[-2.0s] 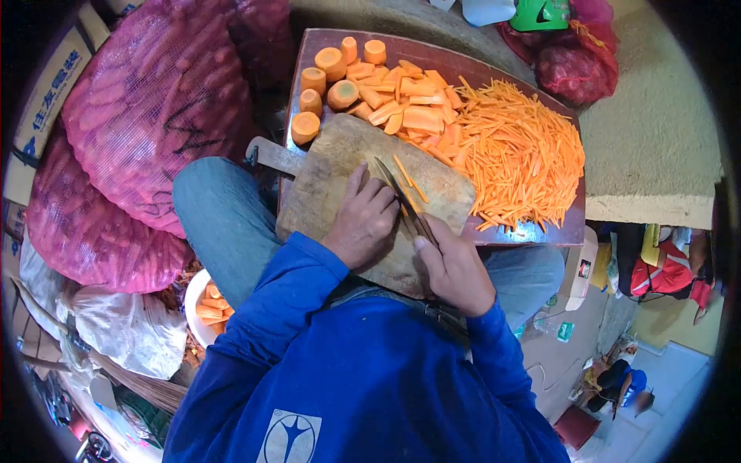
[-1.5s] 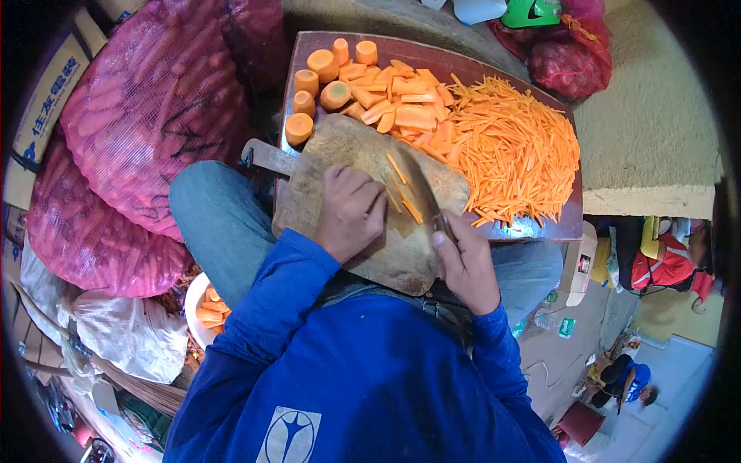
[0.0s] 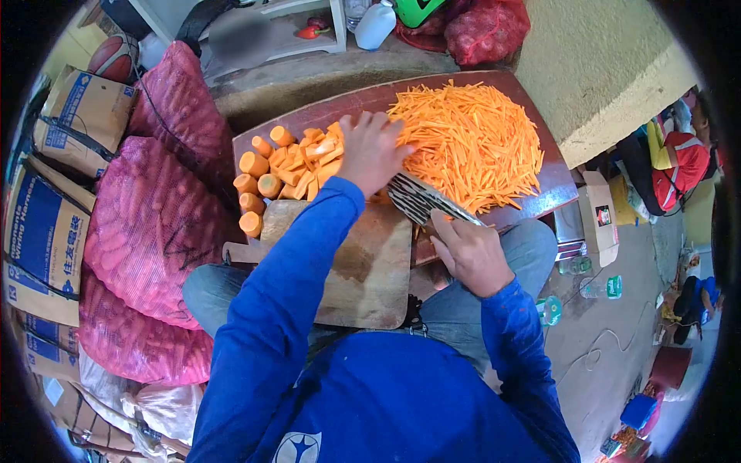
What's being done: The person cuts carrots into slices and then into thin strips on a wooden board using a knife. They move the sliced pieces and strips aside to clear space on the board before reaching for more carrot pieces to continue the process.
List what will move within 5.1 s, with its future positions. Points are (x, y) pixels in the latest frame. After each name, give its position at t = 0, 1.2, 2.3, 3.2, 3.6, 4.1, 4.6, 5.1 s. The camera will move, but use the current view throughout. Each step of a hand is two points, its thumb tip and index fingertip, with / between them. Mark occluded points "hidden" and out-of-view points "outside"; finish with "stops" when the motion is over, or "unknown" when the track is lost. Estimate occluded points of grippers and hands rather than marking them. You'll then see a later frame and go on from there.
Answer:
kitchen knife: (428, 206) (387, 264) (349, 259) (350, 267) (346, 268) (339, 267) (331, 259) (340, 272)
left hand: (411, 156)/(403, 127) (335, 248)/(327, 247) (346, 282)/(346, 263) (348, 286)/(349, 266) (346, 286)/(346, 263) (342, 283)/(342, 264) (338, 284)/(338, 264) (336, 286)/(334, 268)
right hand: (436, 242)/(437, 215) (404, 297)/(404, 273) (368, 295)/(368, 270) (372, 302)/(369, 276) (364, 302)/(363, 273) (358, 299)/(356, 274) (351, 293)/(349, 269) (356, 304)/(355, 280)

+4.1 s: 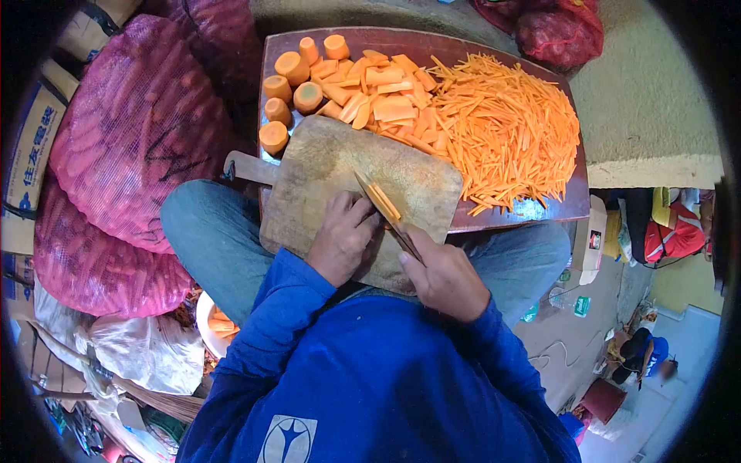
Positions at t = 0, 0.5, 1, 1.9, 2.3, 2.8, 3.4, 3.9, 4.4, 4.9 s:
kitchen knife: (386, 215) (377, 204) (386, 222) (378, 219) (378, 219) (388, 232) (502, 146) (495, 181) (473, 173) (463, 181)
left hand: (375, 234)/(384, 212) (369, 233)/(377, 211) (366, 235)/(372, 214) (367, 231)/(369, 215) (365, 229)/(368, 215) (352, 210)/(350, 207) (381, 214)/(379, 209) (491, 147)/(502, 114) (398, 73)/(404, 54) (391, 93)/(404, 73)
right hand: (402, 259)/(403, 229) (394, 250)/(395, 220) (399, 263)/(400, 235) (397, 258)/(396, 231) (398, 255)/(395, 229) (409, 275)/(406, 250) (505, 193)/(517, 167) (484, 211)/(495, 186) (471, 217)/(483, 191) (464, 223)/(473, 200)

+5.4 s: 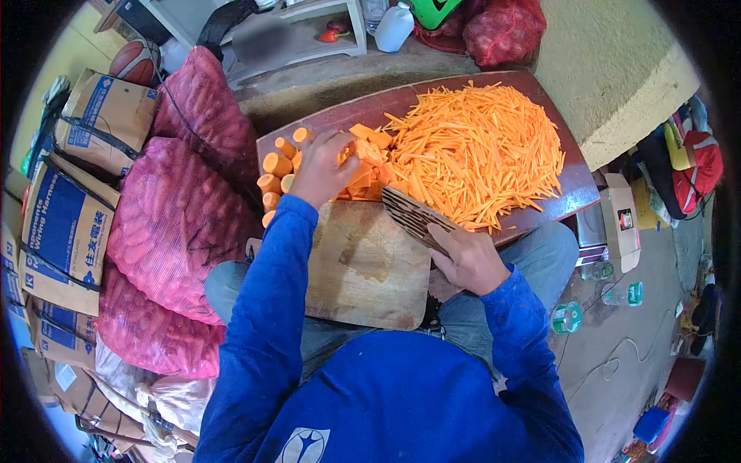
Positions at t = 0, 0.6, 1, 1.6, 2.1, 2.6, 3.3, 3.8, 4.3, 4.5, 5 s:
kitchen knife: (419, 218) (415, 221) (392, 253) (374, 278) (367, 271) (359, 264) (356, 264) (354, 249) (411, 223) (454, 184) (421, 215)
flat carrot slice: (345, 154) (343, 245) (348, 258) (360, 256) (364, 260) (358, 253) (358, 254) (356, 254) hidden hidden hidden
left hand: (353, 159)/(353, 145) (343, 253)/(338, 229) (337, 273)/(342, 257) (358, 280)/(361, 265) (360, 276)/(358, 265) (358, 277)/(357, 264) (357, 279)/(356, 262) (351, 270)/(348, 263) (339, 262)/(336, 260) (343, 262)/(340, 258) (355, 195)/(351, 183)
right hand: (431, 253)/(433, 229) (431, 256)/(430, 230) (409, 285)/(408, 261) (395, 315)/(395, 284) (381, 303)/(384, 282) (373, 291)/(373, 270) (371, 292)/(373, 272) (366, 280)/(370, 266) (429, 250)/(430, 236) (459, 220)/(466, 205) (441, 234)/(432, 229)

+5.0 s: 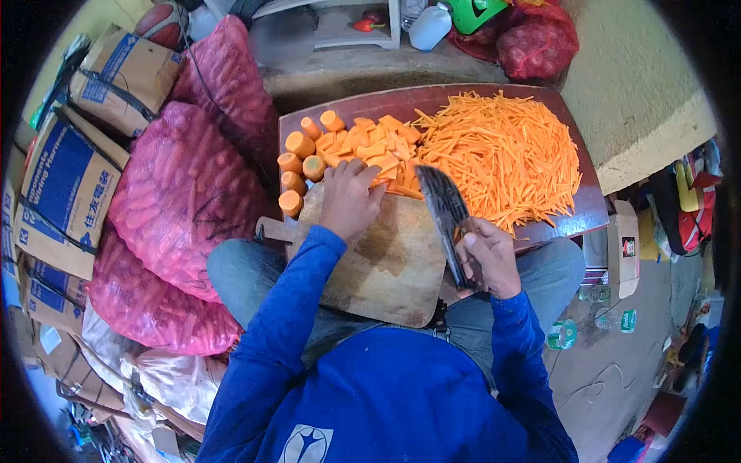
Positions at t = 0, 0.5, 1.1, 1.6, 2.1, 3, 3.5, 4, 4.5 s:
kitchen knife: (446, 214) (435, 220) (433, 224) (404, 232) (410, 240) (386, 267) (381, 270) (369, 261) (374, 274)
flat carrot slice: hidden hidden (361, 183) (344, 196) (381, 270) (380, 268) (383, 258) (378, 256) (385, 265)
left hand: (381, 185)/(378, 173) (374, 175)/(376, 169) (348, 188)/(349, 180) (337, 206)/(335, 188) (372, 286)/(373, 264) (376, 284)/(380, 263) (375, 283)/(380, 267) (373, 287)/(376, 270) (370, 285)/(371, 270)
right hand: (464, 235)/(455, 229) (450, 247)/(441, 232) (451, 246)/(440, 232) (422, 262)/(415, 247) (429, 274)/(428, 260) (400, 310)/(401, 281) (395, 311)/(396, 279) (384, 300)/(384, 271) (387, 313)/(387, 285)

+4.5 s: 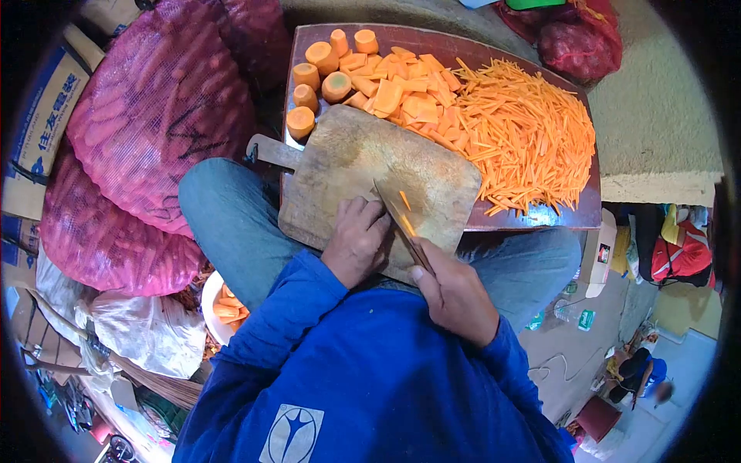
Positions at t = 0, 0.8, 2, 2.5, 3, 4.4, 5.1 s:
kitchen knife: (403, 226) (393, 215) (409, 221) (495, 162) (518, 191) (464, 195) (428, 220)
flat carrot slice: hidden hidden hidden hidden hidden (380, 96) (405, 210)
left hand: (383, 235)/(391, 219) (381, 241)/(387, 225) (368, 204)/(367, 195) (402, 200)/(408, 175) (514, 161)/(523, 125) (399, 93)/(396, 85) (388, 230)/(401, 207)
right hand: (413, 274)/(416, 241) (405, 257)/(403, 231) (419, 257)/(416, 232) (500, 210)/(509, 183) (508, 222)/(514, 194) (468, 237)/(473, 208) (438, 268)/(444, 227)

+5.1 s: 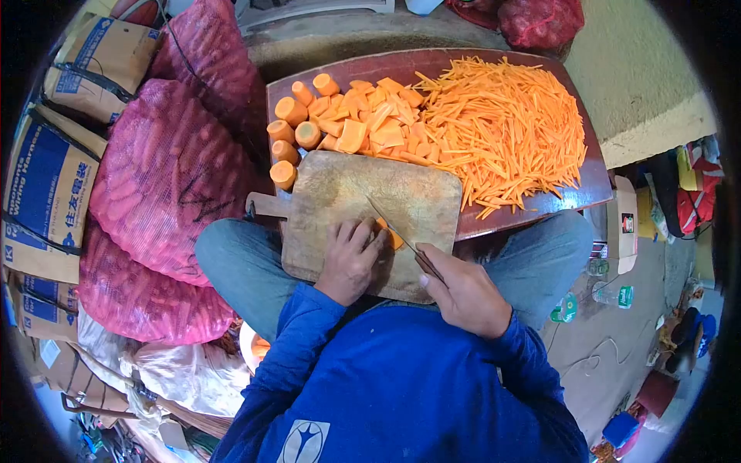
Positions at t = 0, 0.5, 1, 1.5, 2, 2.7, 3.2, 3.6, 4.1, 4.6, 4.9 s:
kitchen knife: (403, 240) (390, 236) (388, 237) (385, 236) (384, 235) (382, 233) (381, 236) (376, 237) (380, 228) (472, 162) (475, 144)
left hand: (377, 256)/(383, 231) (378, 254)/(385, 228) (376, 253)/(381, 229) (375, 252)/(379, 229) (375, 251)/(377, 232) (373, 250)/(376, 230) (375, 252)/(376, 230) (375, 252)/(377, 234) (363, 235)/(359, 229) (368, 237)/(366, 231) (384, 233)/(383, 226)
right hand: (422, 283)/(421, 243) (408, 282)/(408, 252) (406, 279)/(409, 253) (403, 276)/(400, 247) (398, 274)/(402, 250) (398, 271)/(401, 251) (404, 273)/(399, 249) (394, 273)/(399, 254) (401, 264)/(399, 244) (479, 194)/(484, 175) (485, 179)/(489, 165)

